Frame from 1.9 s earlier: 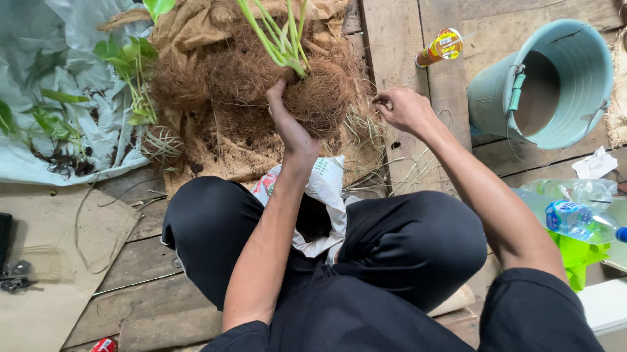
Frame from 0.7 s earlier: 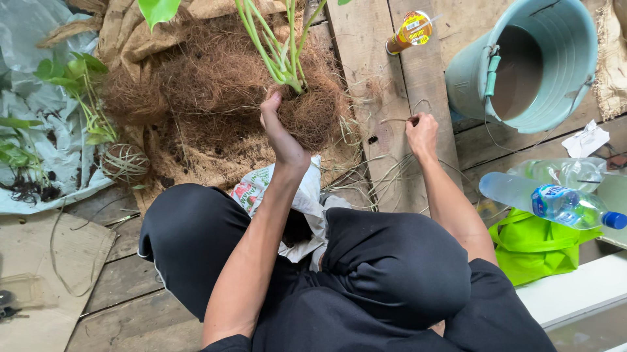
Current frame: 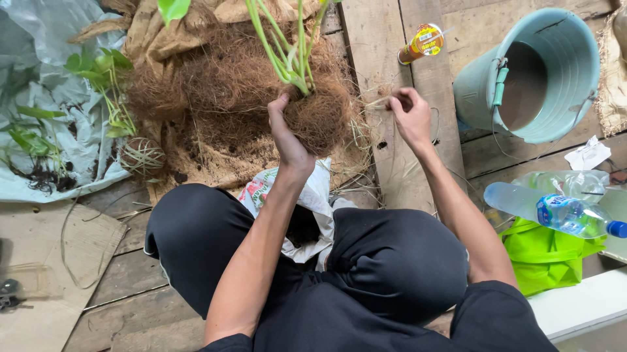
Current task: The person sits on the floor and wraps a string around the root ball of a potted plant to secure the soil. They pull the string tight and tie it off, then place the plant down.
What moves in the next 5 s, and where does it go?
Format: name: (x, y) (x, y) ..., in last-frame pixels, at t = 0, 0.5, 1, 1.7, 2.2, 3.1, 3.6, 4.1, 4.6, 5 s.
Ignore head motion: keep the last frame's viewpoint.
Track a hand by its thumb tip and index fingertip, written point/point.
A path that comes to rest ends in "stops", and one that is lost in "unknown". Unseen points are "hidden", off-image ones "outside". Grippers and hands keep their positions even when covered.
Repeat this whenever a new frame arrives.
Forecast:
leafy plant with coconut-fibre root ball: (312, 110) (288, 120) (158, 141) (169, 155) (111, 175) (90, 190) (164, 157) (78, 175) (56, 204) (74, 198)
pale green string: (415, 161) (396, 203) (239, 95) (123, 241) (161, 158) (109, 240) (193, 243) (208, 140) (186, 116) (164, 233)
left hand: (279, 100)/(297, 92) (249, 109)/(275, 88) (94, 145)/(120, 105) (95, 171)/(159, 110) (35, 199)/(74, 131) (10, 221)/(65, 153) (91, 175)/(140, 129) (22, 227)/(38, 154) outside (1, 230)/(32, 164)
right hand: (392, 98)/(393, 94) (296, 78)/(290, 67) (311, 66)/(326, 62) outside/(156, 19) (264, 155)/(244, 135) outside/(280, 52) (181, 35)/(187, 104) (282, 193)/(291, 173) (290, 26)/(301, 45) outside

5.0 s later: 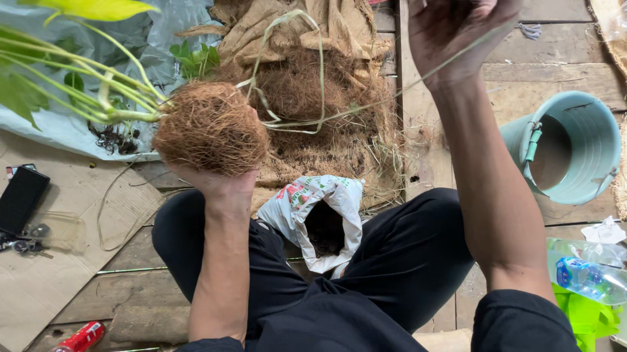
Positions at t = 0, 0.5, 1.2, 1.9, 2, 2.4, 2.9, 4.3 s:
leafy plant with coconut-fibre root ball: (206, 125) (216, 125) (258, 119) (202, 120) (188, 121) (208, 118) (220, 114) (260, 125)
pale green string: (318, 119) (329, 112) (315, 81) (298, 112) (295, 107) (317, 116) (311, 88) (320, 100)
left hand: (153, 132)/(195, 91) (166, 128)/(206, 94) (206, 124)/(250, 92) (147, 142)/(185, 92) (130, 148)/(171, 94) (153, 135)/(198, 90) (165, 133)/(208, 87) (210, 123)/(249, 95)
right hand: outside/(455, 8) (407, 36)/(382, 74) (337, 53)/(331, 88) (338, 134)/(343, 128) (350, 105)/(358, 108) (408, 3)/(392, 23) outside/(379, 40) (327, 128)/(314, 87)

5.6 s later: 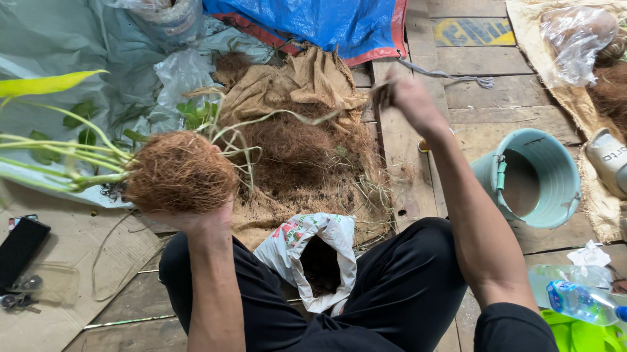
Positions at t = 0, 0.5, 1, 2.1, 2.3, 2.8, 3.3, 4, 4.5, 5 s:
leafy plant with coconut-fibre root ball: (176, 171) (212, 165) (244, 164) (250, 173) (257, 170) (264, 174) (269, 157) (279, 155) (298, 142) (308, 134)
pale green string: (274, 114) (299, 132) (316, 142) (316, 156) (304, 148) (305, 155) (319, 117) (334, 118) (282, 180) (302, 163)
left hand: (122, 189)/(153, 146) (162, 175)/(194, 135) (198, 164)/(234, 140) (204, 171)/(242, 150) (211, 173)/(250, 153) (221, 163)/(266, 151) (233, 144)/(280, 127) (247, 148)/(283, 135) (265, 152)/(276, 146) (305, 171)/(284, 143)
right hand: (386, 69)/(376, 95) (403, 76)/(391, 97) (357, 141)/(358, 110) (346, 164)/(333, 123) (304, 153)/(294, 136) (301, 162)/(297, 161) (341, 117)/(336, 117) (350, 116)/(346, 116) (300, 166)/(309, 159) (312, 154)/(327, 147)

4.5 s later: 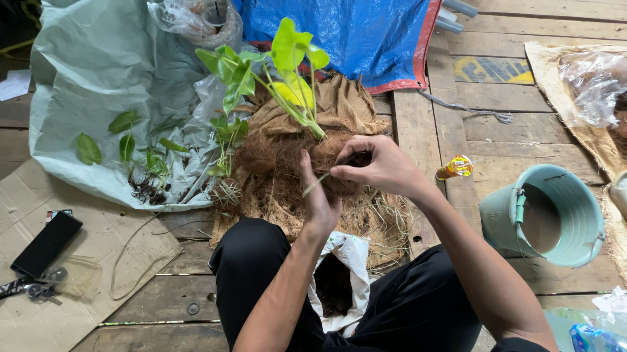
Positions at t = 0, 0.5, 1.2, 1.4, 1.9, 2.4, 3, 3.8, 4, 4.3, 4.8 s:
leafy plant with coconut-fibre root ball: (328, 154) (338, 147) (342, 146) (330, 149) (310, 154) (332, 151) (342, 141) (330, 141) (331, 144) (323, 125) (321, 127)
pale green string: (316, 184) (335, 170) (355, 160) (332, 167) (318, 163) (339, 157) (358, 146) (350, 143) (348, 149) (338, 124) (339, 127)
left hand: (300, 160)/(306, 157) (334, 180)/(313, 156) (330, 154)/(315, 150) (316, 157)/(308, 143) (283, 160)/(287, 152) (320, 157)/(311, 137) (348, 159)/(344, 138) (333, 159)/(328, 135) (328, 162)/(297, 134) (321, 144)/(317, 142) (330, 138)/(324, 128)
right hand: (335, 172)/(342, 167) (346, 162)/(359, 157) (341, 170)/(354, 163) (342, 165)/(346, 161) (335, 145)/(337, 145) (350, 138)/(348, 158) (369, 126)/(374, 141) (365, 122)/(368, 122) (360, 125)/(361, 129) (336, 149)/(330, 141) (337, 154)/(334, 149)

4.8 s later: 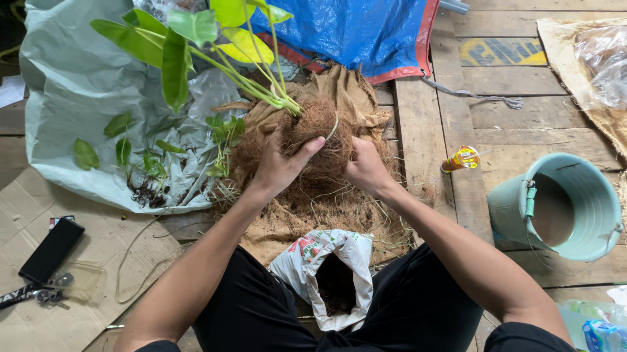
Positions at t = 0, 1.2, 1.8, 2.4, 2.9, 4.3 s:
leafy plant with coconut-fibre root ball: (312, 129) (304, 119) (309, 128) (315, 129) (332, 162) (302, 125)
pale green string: (333, 127) (321, 115) (331, 143) (327, 156) (348, 169) (308, 125)
left hand: (321, 141)/(316, 130) (314, 135)/(306, 127) (319, 153)/(315, 132) (323, 155)/(315, 109) (337, 192)/(338, 150) (303, 133)/(275, 107)
right hand: (332, 156)/(329, 150) (327, 164)/(324, 165) (330, 153)/(331, 153) (337, 150)/(342, 146) (351, 140)/(354, 131) (345, 145)/(343, 141)

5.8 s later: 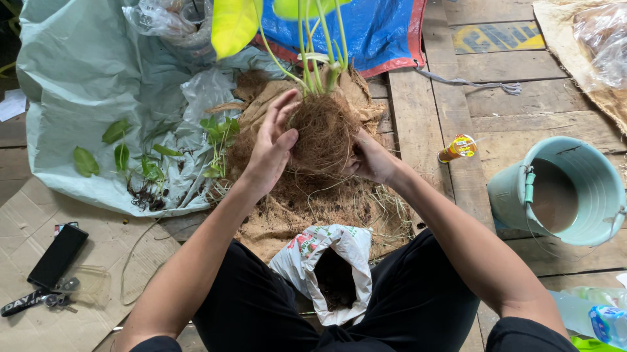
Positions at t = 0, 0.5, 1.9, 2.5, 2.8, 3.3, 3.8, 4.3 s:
leafy plant with coconut-fibre root ball: (321, 125) (304, 130) (320, 138) (315, 130) (323, 131) (314, 126) (293, 111) (289, 109)
pale green string: (333, 184) (319, 153) (304, 138) (302, 130) (327, 169) (308, 128) (316, 118) (306, 123)
left hand: (294, 136)/(291, 96) (280, 131)/(305, 125) (323, 155)/(314, 130) (322, 140)/(305, 121) (320, 133)/(316, 131) (328, 143)/(302, 121) (306, 118)/(268, 114) (295, 116)/(292, 114)
right hand: (347, 123)/(340, 150) (331, 133)/(342, 159) (340, 147)/(350, 131) (339, 133)/(344, 128) (331, 136)/(337, 124) (340, 132)/(343, 126) (328, 142)/(328, 139) (311, 159)/(308, 169)

